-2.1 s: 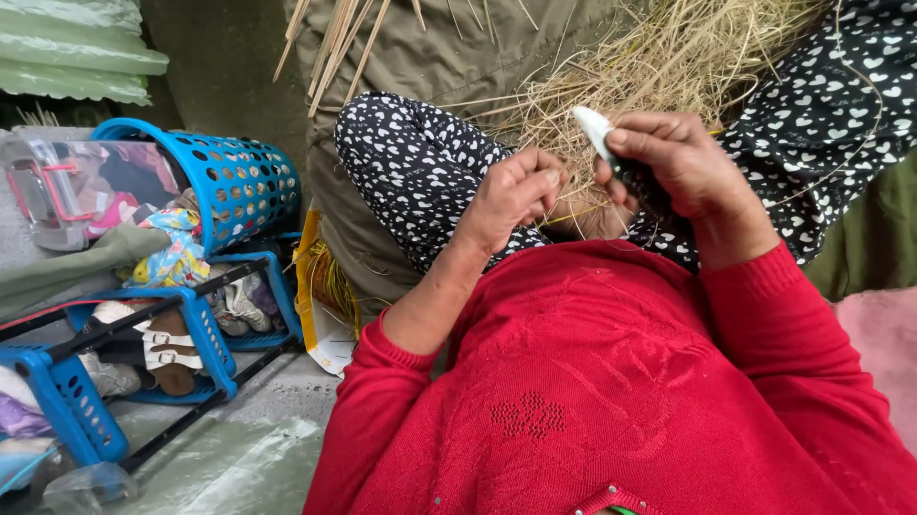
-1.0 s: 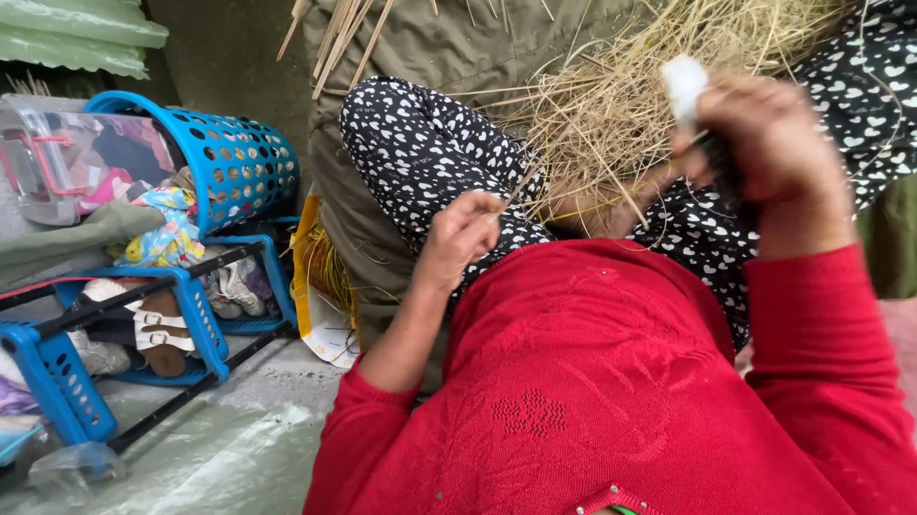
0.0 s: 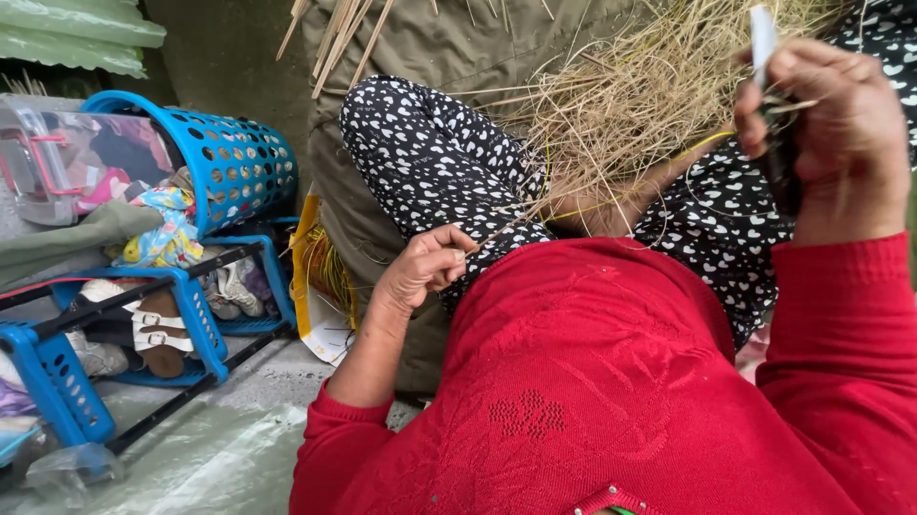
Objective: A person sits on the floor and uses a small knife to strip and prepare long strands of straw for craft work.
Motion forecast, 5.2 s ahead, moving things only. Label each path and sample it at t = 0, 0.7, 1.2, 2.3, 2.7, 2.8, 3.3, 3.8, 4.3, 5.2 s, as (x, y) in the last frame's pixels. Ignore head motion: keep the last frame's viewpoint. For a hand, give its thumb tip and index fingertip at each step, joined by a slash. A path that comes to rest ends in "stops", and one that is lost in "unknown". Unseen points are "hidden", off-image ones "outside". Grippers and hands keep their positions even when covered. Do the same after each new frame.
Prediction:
small black-handled knife: (775, 114) (589, 204) (746, 111) (611, 199) (650, 161) (686, 149) (854, 92) (600, 204) (695, 141) (655, 206)
long straw strip: (616, 154) (649, 140) (612, 153) (656, 139) (647, 138) (640, 145) (565, 142) (653, 132) (637, 146) (379, 88)
left hand: (460, 258)/(473, 248) (530, 211)/(532, 205) (473, 245)/(475, 243) (527, 223)/(542, 201) (500, 253)/(519, 230) (492, 259)/(510, 239) (459, 250)/(470, 230) (530, 220)/(540, 195) (484, 256)/(498, 237) (356, 101)/(355, 93)
right hand: (773, 52)/(753, 49) (580, 175)/(567, 180) (748, 52)/(729, 48) (598, 178)/(588, 188) (648, 142)/(637, 148) (678, 122)/(671, 127) outside/(837, 30) (584, 176)/(578, 192) (692, 108)/(675, 104) (649, 178)/(623, 158)

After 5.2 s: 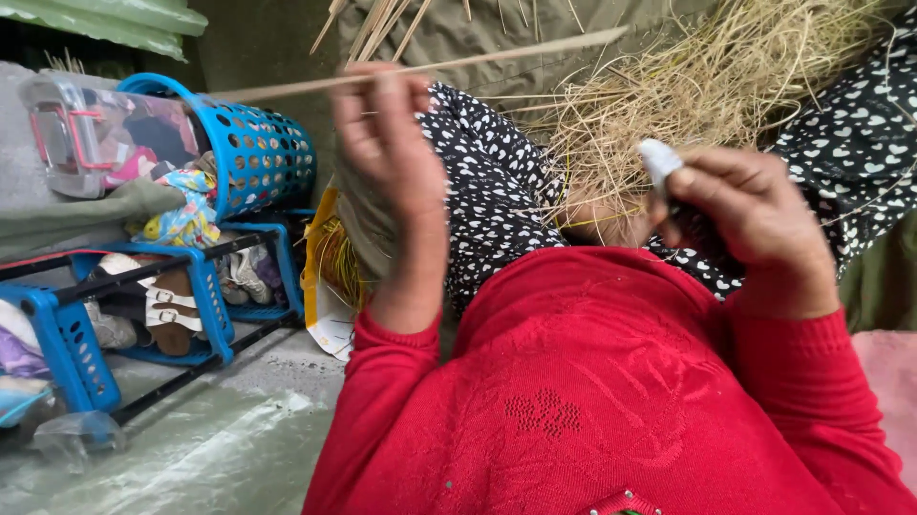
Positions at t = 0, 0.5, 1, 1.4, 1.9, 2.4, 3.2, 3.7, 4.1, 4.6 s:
small black-handled knife: (682, 209) (680, 149) (702, 145) (642, 200) (764, 127) (615, 209) (693, 168) (803, 110) (617, 212) (657, 168)
long straw strip: (423, 69) (620, 140) (672, 123) (682, 137) (674, 139) (676, 96) (691, 119) (662, 149) (672, 115) (662, 148)
left hand: (399, 80)/(399, 72) (617, 189)/(628, 180) (570, 193)/(577, 192) (582, 199)/(592, 203) (534, 236)/(540, 239) (574, 197)/(577, 186) (542, 231)/(548, 225) (512, 249)/(519, 247) (564, 203)/(571, 202) (550, 205)/(552, 203)
right hand: (678, 180)/(654, 159) (687, 106)/(675, 95) (693, 113)/(679, 107) (642, 178)/(623, 178) (761, 87)/(747, 90) (608, 179)/(595, 187) (692, 142)/(681, 154) (799, 60)/(777, 56) (613, 182)/(608, 196) (655, 142)/(640, 139)

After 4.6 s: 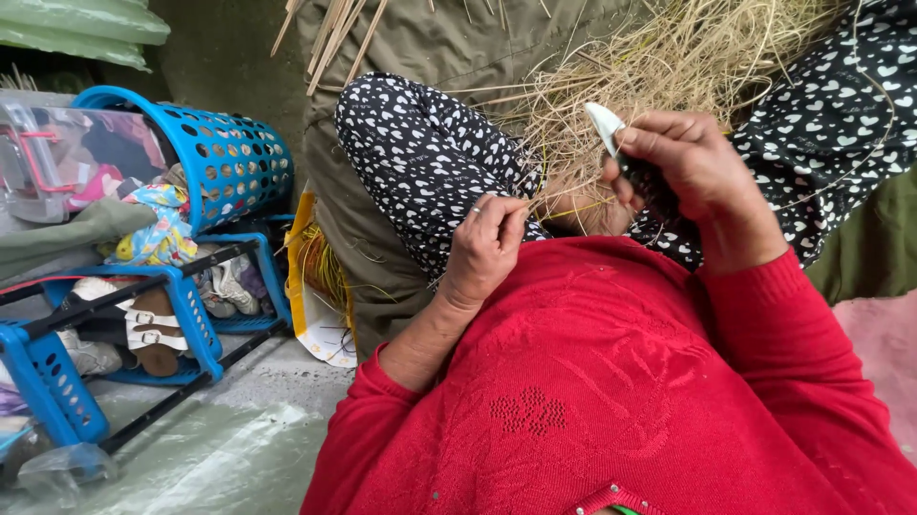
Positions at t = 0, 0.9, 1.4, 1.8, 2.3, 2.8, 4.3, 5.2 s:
small black-handled knife: (628, 163) (809, 94) (665, 136) (591, 206) (586, 206) (611, 183) (631, 155) (584, 211)
long straw strip: (630, 143) (551, 97) (639, 105) (645, 94) (639, 103) (627, 112) (625, 120) (628, 97)
left hand: (524, 207)/(526, 205) (472, 218)/(474, 221) (517, 217)/(525, 214) (551, 193)/(557, 187) (558, 197)/(559, 195) (524, 226)/(527, 226) (517, 223)/(523, 221) (537, 208)/(544, 207)
right hand: (623, 137)/(608, 134) (823, 28)/(813, 24) (653, 100)/(644, 100) (576, 173)/(572, 188) (572, 173)/(570, 198) (603, 156)/(592, 157) (619, 119)/(622, 137) (575, 187)/(568, 196)

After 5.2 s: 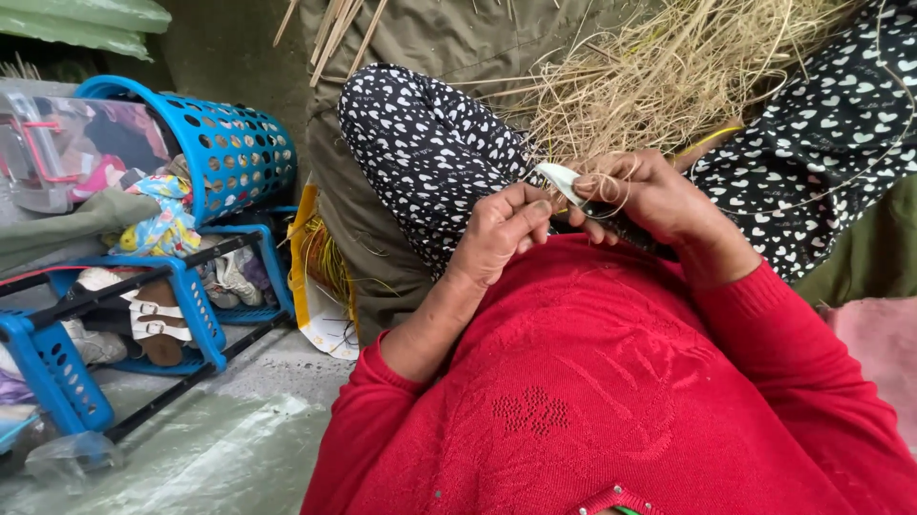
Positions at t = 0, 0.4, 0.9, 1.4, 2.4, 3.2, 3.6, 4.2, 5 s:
small black-handled knife: (593, 209) (686, 141) (585, 207) (642, 153) (800, 66) (720, 118) (614, 191) (654, 161) (806, 74)
long straw strip: (642, 93) (642, 123) (617, 114) (622, 133) (332, 65) (645, 117) (665, 101) (669, 98) (577, 87)
left hand: (545, 205)/(552, 204) (513, 241)/(521, 238) (530, 197)/(532, 198) (517, 211)/(519, 214) (304, 88)/(299, 89) (543, 195)/(557, 172) (569, 181)/(574, 180) (535, 222)/(540, 221) (470, 231)/(475, 229)
right hand: (585, 185)/(577, 193) (682, 105)/(680, 113) (583, 177)/(566, 178) (637, 120)/(635, 131) (796, 66)/(786, 93) (735, 59)/(715, 55) (607, 151)/(592, 159) (649, 132)/(632, 133) (819, 15)/(798, 4)

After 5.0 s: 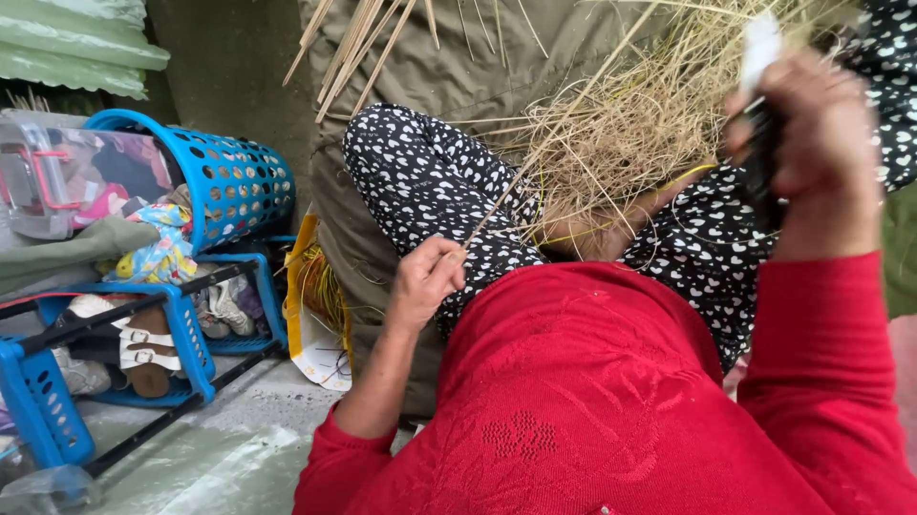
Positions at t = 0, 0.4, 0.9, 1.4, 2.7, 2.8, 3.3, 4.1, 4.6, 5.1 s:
small black-handled knife: (759, 122) (596, 230) (703, 166) (647, 198) (634, 215) (593, 222) (589, 223) (693, 156) (857, 112) (631, 161)
long straw strip: (559, 129) (654, 149) (649, 158) (591, 116) (613, 127) (631, 132) (623, 136) (641, 149) (462, 157) (527, 120)
left hand: (461, 260)/(466, 259) (549, 223)/(555, 226) (489, 273)/(495, 276) (502, 228)/(507, 227) (511, 210)/(519, 211) (534, 208)/(543, 205) (539, 209)/(546, 207) (468, 261)/(478, 260) (352, 261)/(358, 254) (458, 209)/(459, 202)
right hand: (766, 73)/(748, 63) (585, 202)/(573, 210) (699, 128)/(690, 136) (647, 163)/(632, 147) (637, 174)/(619, 160) (595, 187)/(577, 163) (580, 189)/(562, 179) (687, 119)/(675, 122) (899, 36)/(884, 37) (670, 166)/(661, 138)

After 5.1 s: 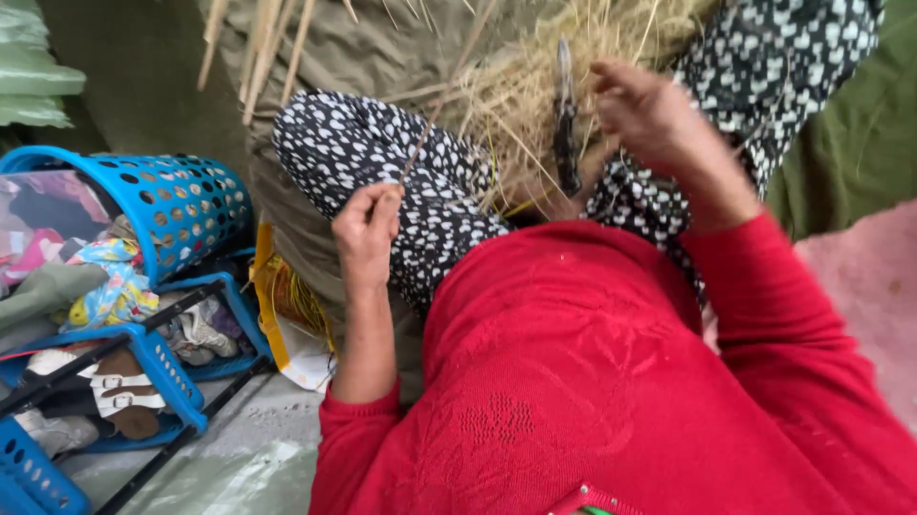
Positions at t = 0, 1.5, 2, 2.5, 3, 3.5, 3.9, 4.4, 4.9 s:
long straw strip: (447, 89) (652, 238) (656, 240) (656, 255) (634, 252) (398, 200) (158, 212) (360, 128) (480, 145)
left hand: (396, 198)/(396, 189) (556, 195)/(556, 191) (536, 173)/(544, 170) (526, 163)/(537, 165) (462, 175)/(471, 165) (191, 232)/(217, 208) outside (94, 248)/(105, 234) (237, 211)/(235, 194)
right hand: (602, 109)/(589, 81) (581, 210)/(574, 196) (563, 198)/(556, 193) (545, 182)/(542, 191) (532, 197)/(537, 207) (536, 205)/(541, 215) (565, 199)/(557, 201) (579, 145)/(575, 95) (674, 60)/(671, 41)

